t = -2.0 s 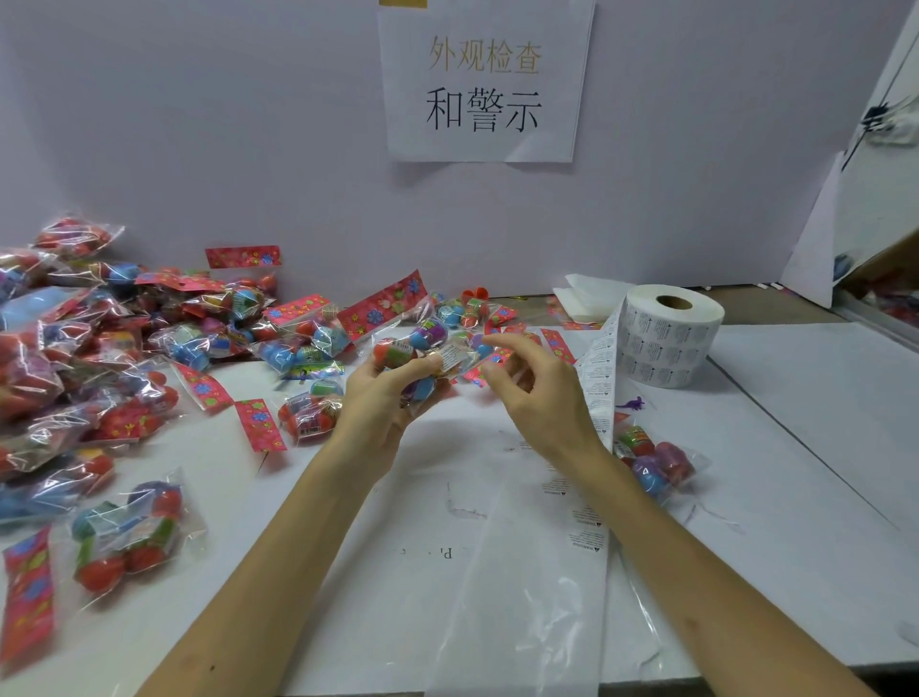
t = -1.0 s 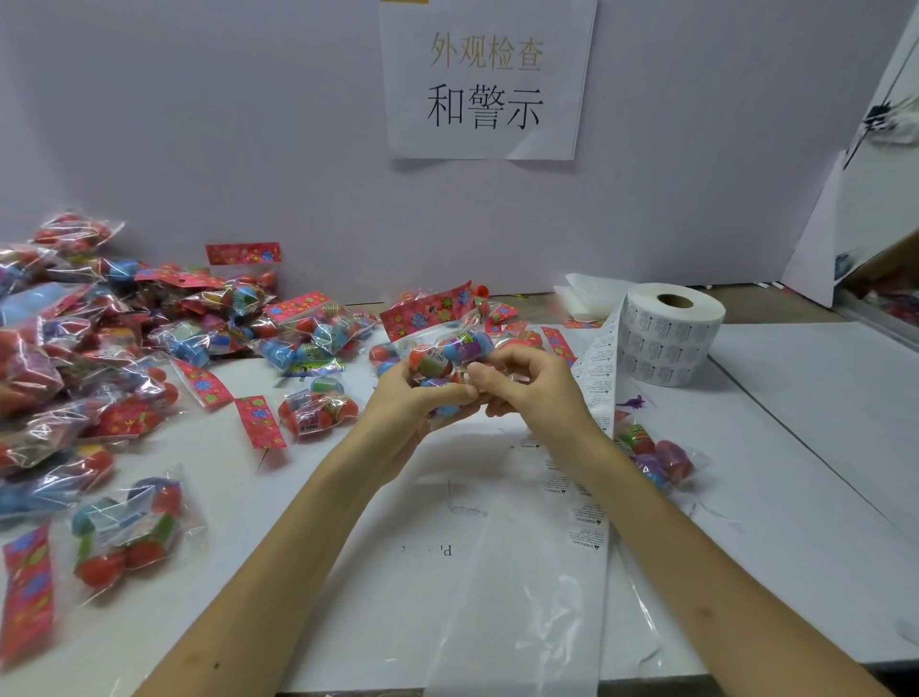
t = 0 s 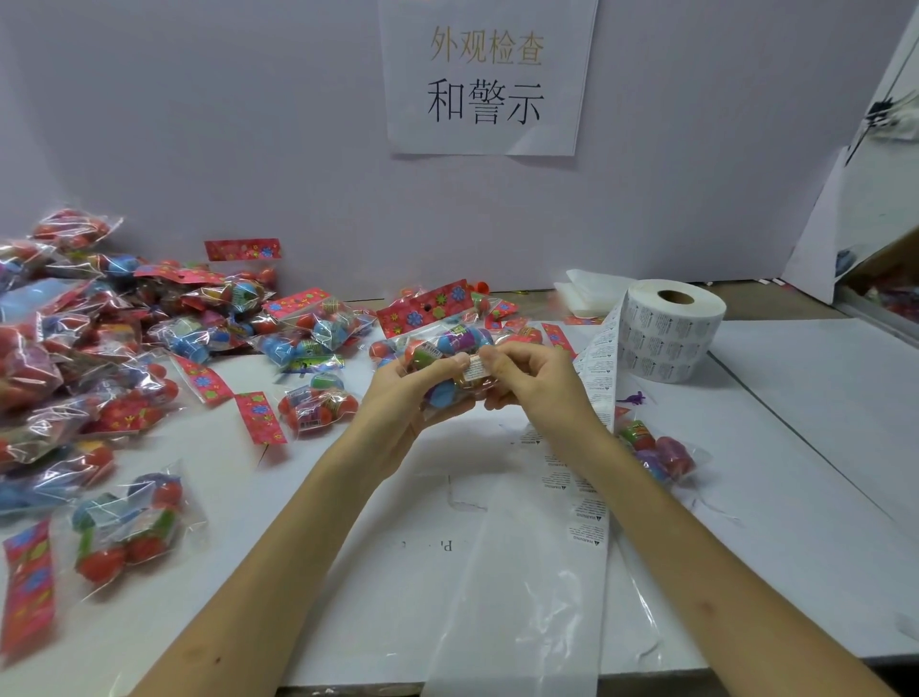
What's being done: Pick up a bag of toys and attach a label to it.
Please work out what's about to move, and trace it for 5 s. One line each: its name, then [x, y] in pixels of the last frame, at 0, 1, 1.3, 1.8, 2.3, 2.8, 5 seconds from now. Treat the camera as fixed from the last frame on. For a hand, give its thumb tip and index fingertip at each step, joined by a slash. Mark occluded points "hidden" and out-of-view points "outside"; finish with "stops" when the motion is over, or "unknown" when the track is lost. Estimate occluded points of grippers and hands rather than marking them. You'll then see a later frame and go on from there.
clear toy bag with red header: [438, 349] [439, 349] [441, 350] [437, 350] [470, 375] [475, 374] hidden
small white label: [472, 369] [468, 370] [474, 376] [473, 375] [494, 417] [503, 418] hidden
left hand: [466, 352]/[461, 350] [479, 370]/[467, 353] [474, 387]/[461, 365] [462, 353]/[456, 350] [487, 394]/[475, 374] [500, 415]/[482, 373] [474, 377]/[483, 373]
right hand: [485, 346]/[474, 365] [479, 357]/[477, 368] [484, 358]/[476, 369] [480, 357]/[475, 359] [483, 358]/[482, 363] [489, 349]/[492, 372] [768, 307]/[755, 295]

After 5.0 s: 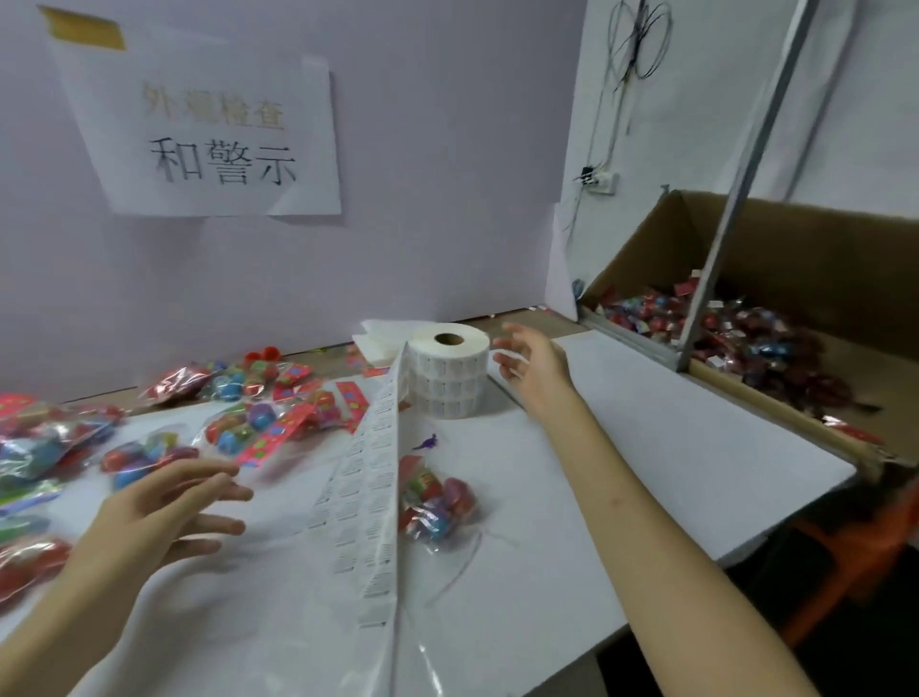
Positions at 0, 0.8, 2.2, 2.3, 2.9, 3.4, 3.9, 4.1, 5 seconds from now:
clear toy bag with red header: [256, 428] [219, 441] [179, 518] [170, 510] [169, 517] [141, 567] [137, 565] [149, 571] [17, 612]
strip of label backing paper: [352, 532] [352, 532] [352, 532] [352, 532] [352, 532] [352, 532] [352, 532] [352, 532] [343, 565]
left hand: [234, 471]/[251, 461] [184, 482]/[186, 452] [209, 454]/[221, 465] [211, 458]/[228, 460] [245, 523]/[226, 465] [230, 486]/[233, 476] [210, 490]/[217, 471] [225, 492]/[221, 478] [186, 484]/[110, 426]
right hand: [514, 339]/[503, 330] [247, 441]/[222, 433] [243, 471]/[244, 471] [244, 465]/[243, 465] [232, 463]/[241, 465] [236, 480]/[238, 477] [219, 481]/[225, 473] [230, 494]/[231, 472] [349, 400]/[397, 349]

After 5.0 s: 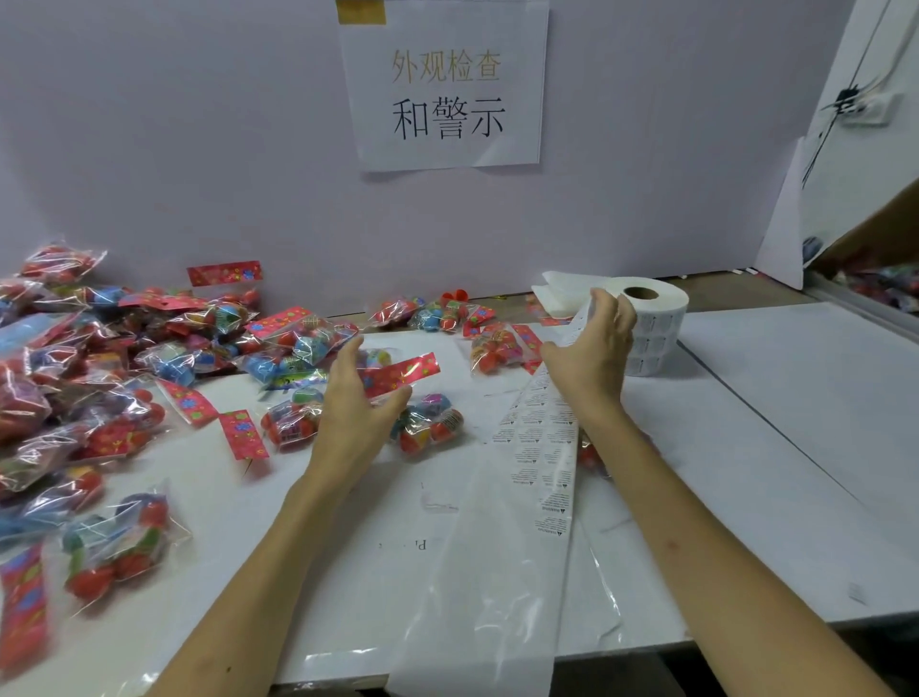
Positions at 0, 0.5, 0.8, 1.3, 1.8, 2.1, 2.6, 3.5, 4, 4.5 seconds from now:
strip of label backing paper: [520, 481] [486, 464] [467, 457] [442, 465] [428, 474] [434, 473] [504, 493] stops
small white label: hidden hidden hidden hidden [479, 381] [479, 373] [502, 332] [448, 360] [450, 376] [449, 334]
left hand: [410, 386]/[364, 334] [420, 364]/[413, 356] [446, 367]/[435, 358] [449, 411]/[440, 352] [436, 401]/[436, 346] [441, 414]/[450, 353] [481, 455]/[502, 407] [434, 370]/[449, 367] [433, 365]/[460, 374] [396, 349]/[402, 343]
right hand: [539, 340]/[589, 296] [495, 363]/[492, 367] [504, 333]/[494, 325] [461, 360]/[455, 342] [444, 379]/[448, 371] [458, 374]/[456, 376] [501, 325]/[500, 334] [454, 385]/[453, 339] [453, 379]/[455, 369] [441, 393]/[444, 338]

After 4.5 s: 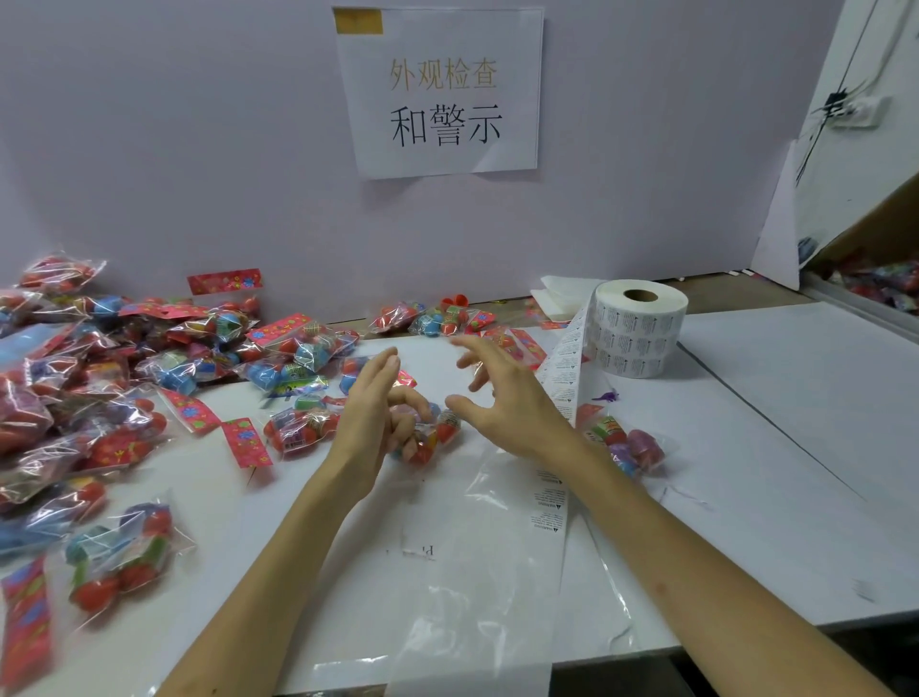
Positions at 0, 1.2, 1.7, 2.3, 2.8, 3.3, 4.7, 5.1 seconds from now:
clear toy bag with red header: [419, 425] [375, 360] [353, 360] [347, 363] [345, 363] [342, 366] [380, 371] [383, 376]
small white label: [451, 339] [473, 315] [439, 345] [418, 358] [414, 357] [399, 360] [444, 385] [443, 389]
left hand: [399, 354]/[404, 348] [412, 365]/[426, 357] [399, 357]/[407, 349] [398, 357]/[408, 351] [404, 365]/[406, 351] [392, 369]/[393, 358] [432, 391]/[431, 376] [435, 390]/[430, 377]
right hand: [444, 397]/[447, 343] [451, 365]/[474, 319] [476, 345]/[444, 352] [460, 361]/[423, 362] [454, 366]/[417, 359] [423, 413]/[411, 347] [446, 366]/[458, 341] [443, 377]/[454, 361]

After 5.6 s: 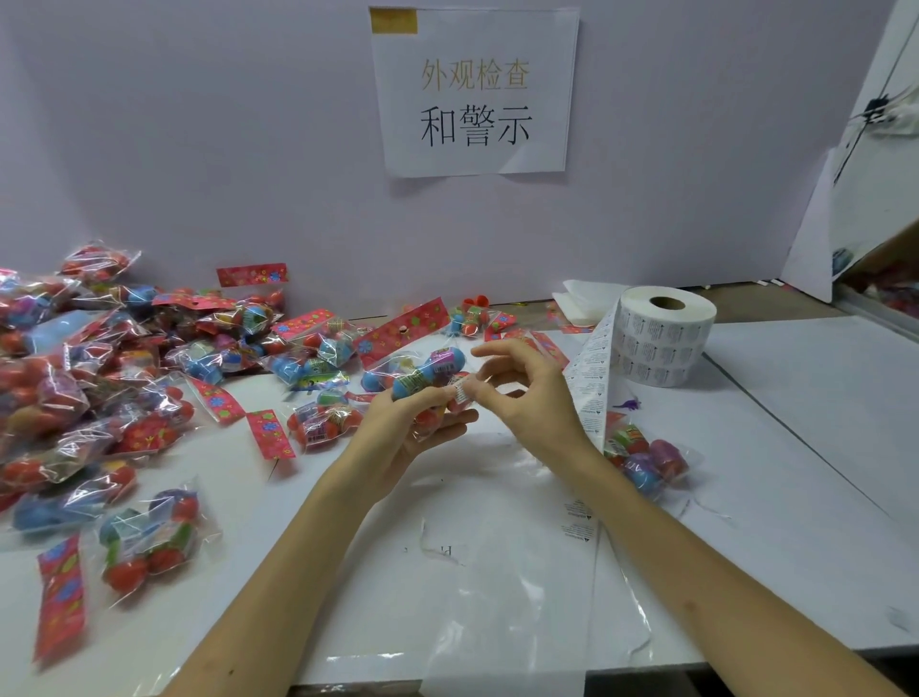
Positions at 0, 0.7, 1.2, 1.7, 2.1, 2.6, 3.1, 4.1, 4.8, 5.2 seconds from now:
clear toy bag with red header: [424, 374] [432, 377] [443, 375] [435, 377] [429, 379] [429, 372] [485, 381] hidden hidden hidden
clear toy bag with red header: [528, 352] [528, 352] [528, 352] [528, 352] [528, 352] [528, 352] [528, 352] [528, 352] [516, 359] [494, 394]
small white label: [462, 388] [456, 398] [477, 403] [468, 406] [466, 407] [468, 392] [477, 426] hidden hidden hidden
left hand: [454, 389]/[458, 378] [468, 409]/[469, 385] [469, 391]/[473, 384] [457, 396]/[460, 384] [454, 399]/[456, 388] [454, 379]/[459, 378] [463, 375]/[468, 384] [450, 390]/[465, 396] [442, 395]/[459, 397] [452, 419]/[470, 416]
right hand: [466, 381]/[474, 356] [459, 384]/[470, 355] [472, 384]/[480, 367] [464, 386]/[465, 373] [471, 391]/[458, 380] [471, 393]/[461, 366] [507, 373]/[502, 364] [729, 264]/[710, 250] [506, 387]/[502, 364] [469, 392]/[493, 376]

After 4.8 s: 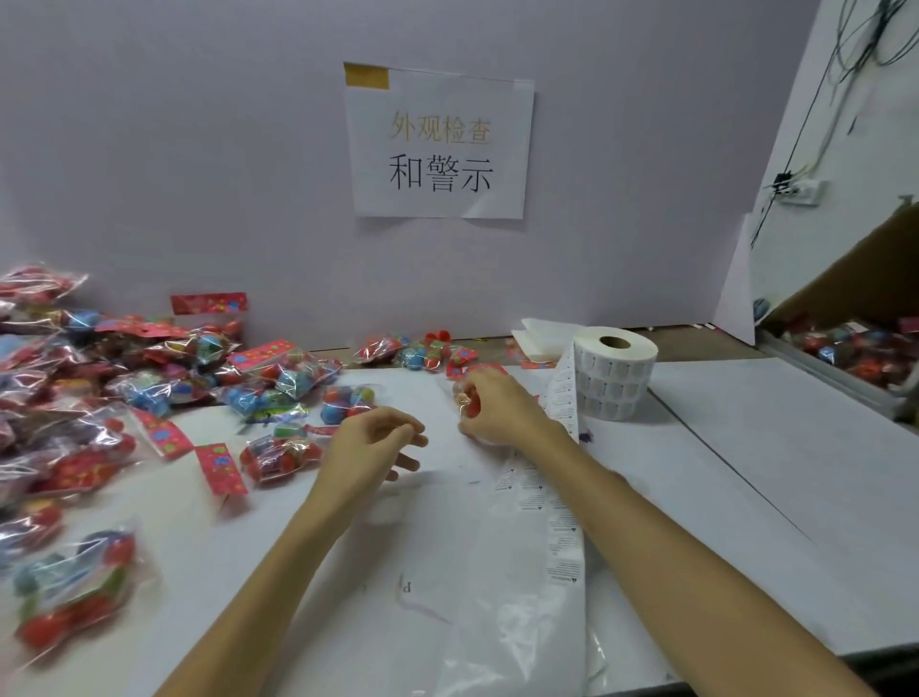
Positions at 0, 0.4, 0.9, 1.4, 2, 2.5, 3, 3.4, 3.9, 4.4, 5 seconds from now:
clear toy bag with red header: [477, 392] [455, 426] [415, 434] [411, 444] [422, 443] [416, 445] [420, 443] [421, 444] [418, 435] [395, 442] [383, 436]
strip of label backing paper: [531, 525] [531, 525] [531, 525] [531, 525] [531, 525] [531, 525] [531, 525] [531, 525] [531, 525] [524, 518] [494, 513]
left hand: [404, 428]/[421, 430] [413, 452]/[431, 448] [408, 403]/[404, 415] [399, 421]/[408, 419] [421, 427]/[424, 424] [412, 427]/[411, 417] [434, 448]/[420, 425] [430, 441]/[419, 426] [402, 407]/[412, 416] [394, 426]/[368, 382] [476, 462]/[456, 429]
right hand: [467, 420]/[463, 397] [431, 424]/[454, 409] [415, 459]/[407, 388] [430, 403]/[431, 408] [433, 425]/[433, 422] [419, 417]/[419, 427] [422, 422]/[431, 428] [435, 411]/[435, 417] [453, 400]/[449, 390] [529, 407]/[564, 376] [510, 392]/[500, 386]

